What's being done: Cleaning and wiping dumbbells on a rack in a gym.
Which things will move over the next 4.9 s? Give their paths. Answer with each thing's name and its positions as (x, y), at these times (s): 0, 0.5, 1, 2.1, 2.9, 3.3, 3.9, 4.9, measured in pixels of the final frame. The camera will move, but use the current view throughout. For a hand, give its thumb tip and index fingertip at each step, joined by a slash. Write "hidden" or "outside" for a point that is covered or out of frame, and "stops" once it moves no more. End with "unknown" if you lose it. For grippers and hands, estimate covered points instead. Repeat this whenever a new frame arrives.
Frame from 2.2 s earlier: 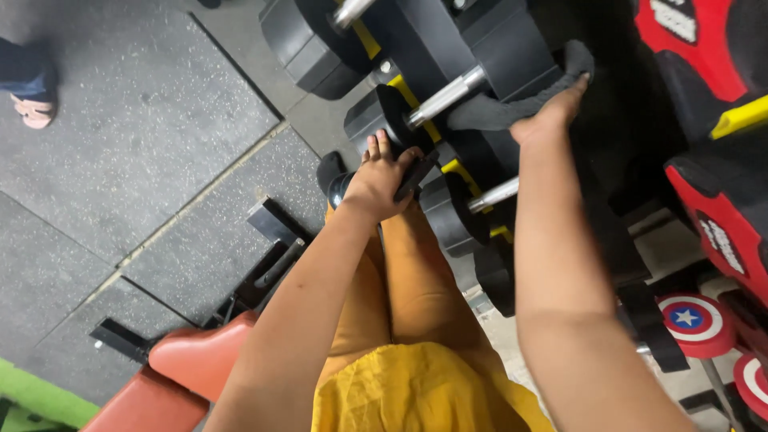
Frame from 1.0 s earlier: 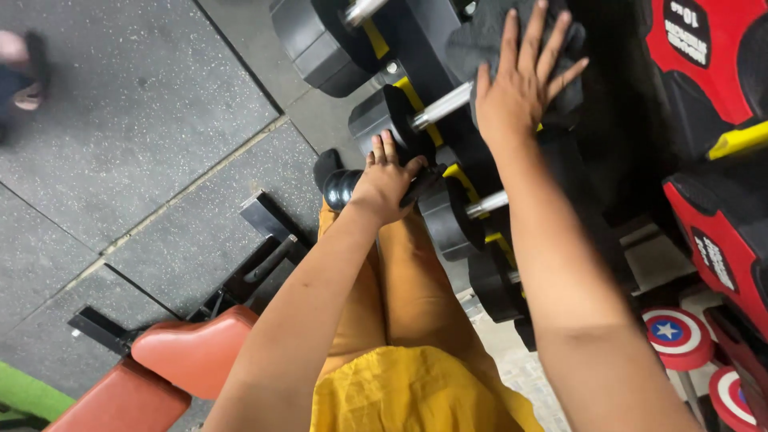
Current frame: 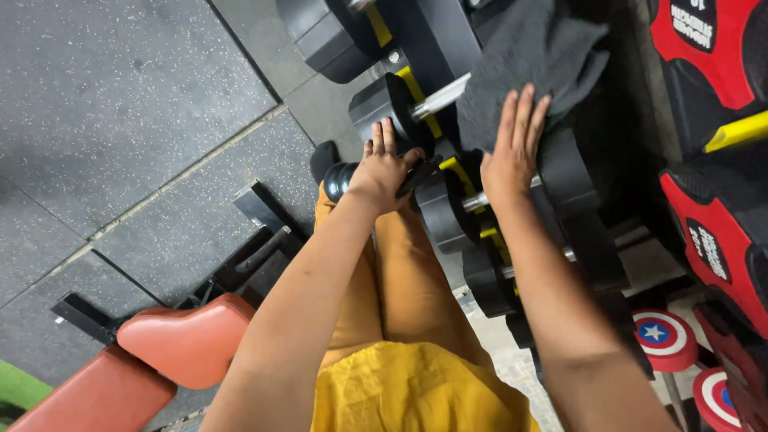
dark grey cleaning cloth: (534, 66) (557, 35) (513, 42) (483, 163) (450, 89) (462, 81) (427, 120) (446, 151)
black spray bottle: (370, 180) (374, 183) (379, 188) (380, 184) (374, 185) (374, 180) (373, 185) (387, 195)
right hand: (485, 149)/(514, 92) (508, 75)/(566, 40) (495, 60)/(533, 16) (511, 177)/(493, 154) (473, 60)/(444, 65) (495, 54)/(478, 58) (445, 103)/(447, 111) (448, 171)/(442, 158)

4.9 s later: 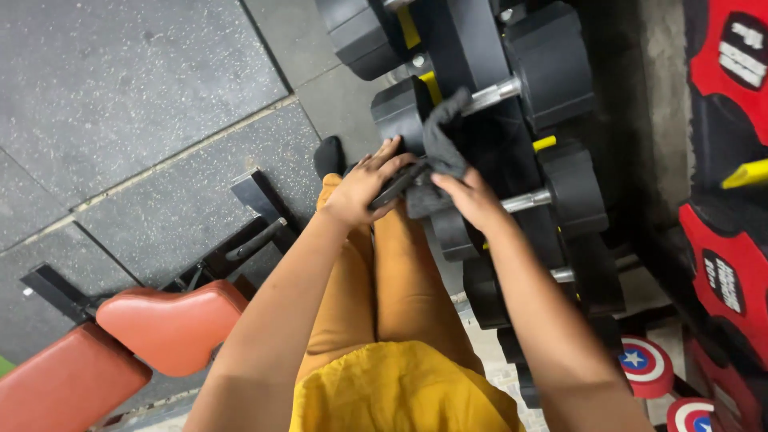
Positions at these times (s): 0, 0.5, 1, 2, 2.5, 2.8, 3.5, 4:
dark grey cleaning cloth: (439, 154) (402, 94) (416, 131) (451, 37) (445, 138) (416, 194) (413, 127) (424, 140)
black spray bottle: (374, 192) (355, 216) (352, 212) (346, 221) (355, 223) (354, 222) (353, 214) (350, 204)
left hand: (389, 203)/(409, 158) (373, 228)/(382, 184) (370, 223)/(376, 179) (367, 230)/(364, 183) (374, 232)/(377, 187) (371, 230)/(373, 186) (371, 223)/(374, 180) (371, 212)/(370, 169)
right hand: (439, 175)/(435, 160) (379, 79)/(404, 47) (417, 186)/(408, 140) (420, 85)/(415, 28) (443, 171)/(449, 158) (463, 175)/(438, 166) (471, 118)/(446, 101) (442, 120)/(429, 110)

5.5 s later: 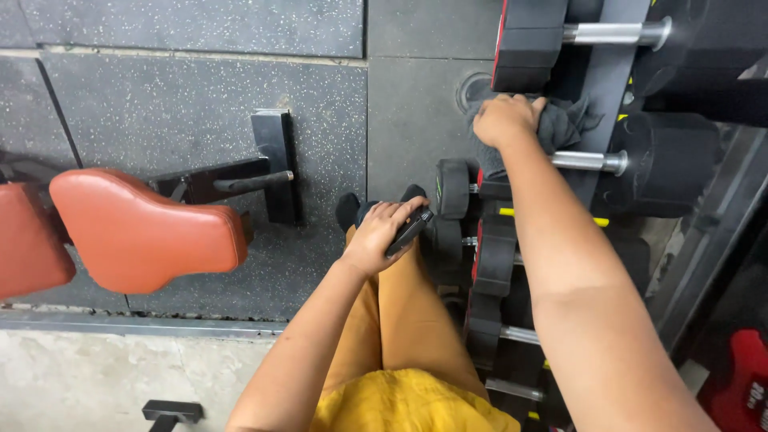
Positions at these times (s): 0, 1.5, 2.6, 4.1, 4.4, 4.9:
dark grey cleaning cloth: (540, 125) (420, 371) (420, 417) (656, 11) (555, 67) (559, 69)
black spray bottle: (391, 226) (333, 370) outside (363, 152) (372, 148) (371, 116)
left hand: (409, 241)/(424, 199) (354, 375)/(372, 335) outside (382, 174)/(404, 111) (399, 169)/(421, 109) (394, 149)/(426, 85)
right hand: (478, 121)/(485, 117) (486, 344)/(415, 312) outside/(460, 409) (563, 73)/(598, 20) (469, 101)/(506, 37) (484, 36)/(508, 14)

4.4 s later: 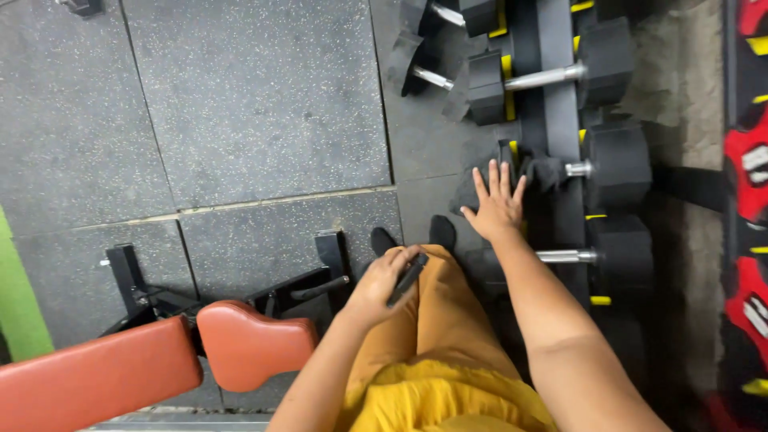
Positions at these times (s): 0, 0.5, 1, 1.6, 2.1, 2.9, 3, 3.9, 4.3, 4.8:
dark grey cleaning cloth: (516, 180) (524, 175) (505, 196) (511, 186) (513, 182) (506, 194) (506, 192) (505, 181) (493, 170) (510, 173)
black spray bottle: (394, 276) (391, 254) (395, 263) (404, 260) (403, 261) (400, 256) (401, 257) (400, 248) (399, 253) (387, 253)
left hand: (413, 285)/(419, 248) (409, 270)/(421, 229) (414, 283)/(426, 239) (419, 278)/(436, 236) (420, 277)/(434, 236) (411, 279)/(425, 231) (412, 279)/(424, 232) (416, 264)/(432, 223) (415, 266)/(428, 226) (408, 264)/(417, 225)
right hand: (461, 211)/(476, 167) (463, 164)/(477, 145) (470, 248)/(481, 218) (457, 183)/(493, 156) (469, 163)/(488, 155) (498, 146)/(509, 149) (493, 155)/(501, 154) (471, 177)/(476, 158) (462, 164)/(475, 137) (459, 191)/(466, 169)

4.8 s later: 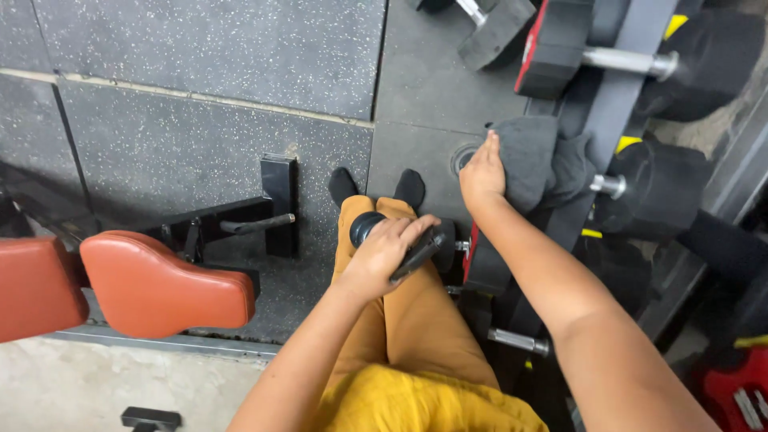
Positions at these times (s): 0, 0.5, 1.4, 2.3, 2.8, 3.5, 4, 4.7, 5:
dark grey cleaning cloth: (536, 162) (555, 148) (509, 278) outside outside outside hidden hidden outside
black spray bottle: (390, 242) (385, 231) (371, 418) outside outside outside outside outside outside
left hand: (411, 259)/(436, 216) (404, 255)/(427, 206) (407, 419)/(401, 372) outside outside outside outside outside outside
right hand: (472, 168)/(486, 144) (491, 175)/(493, 151) (537, 294)/(525, 234) outside outside outside unknown

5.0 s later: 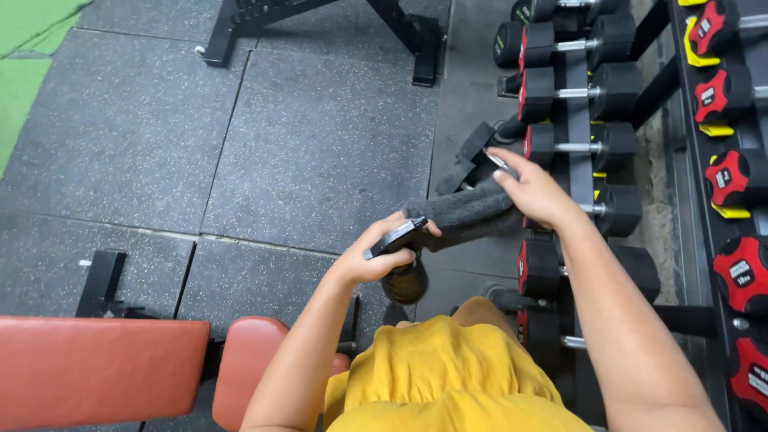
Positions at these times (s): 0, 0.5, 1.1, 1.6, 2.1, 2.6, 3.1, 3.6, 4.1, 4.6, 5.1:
dark grey cleaning cloth: (462, 214) (436, 214) (450, 216) (439, 222) (457, 223) (531, 245) (609, 261) (563, 246) (564, 235) (570, 244) (564, 247)
black spray bottle: (402, 260) (386, 244) (363, 239) (358, 234) (397, 201) (481, 197) (500, 219) stops
left hand: (407, 258)/(432, 234) (392, 239)/(408, 211) (375, 236)/(387, 206) (372, 230)/(385, 200) (412, 195)/(419, 165) (500, 201)/(508, 179) (511, 226)/(521, 209) (507, 233)/(523, 216) (500, 240)/(524, 218) stops
right hand: (496, 174)/(488, 151) (480, 203)/(467, 167) (492, 198)/(481, 174) (500, 222)/(497, 209) (489, 245)/(480, 228) (585, 250)/(553, 237) (564, 265)/(591, 253) (548, 226)/(560, 223) (553, 223)/(560, 227) (543, 233)/(556, 226) (536, 236)/(547, 234)

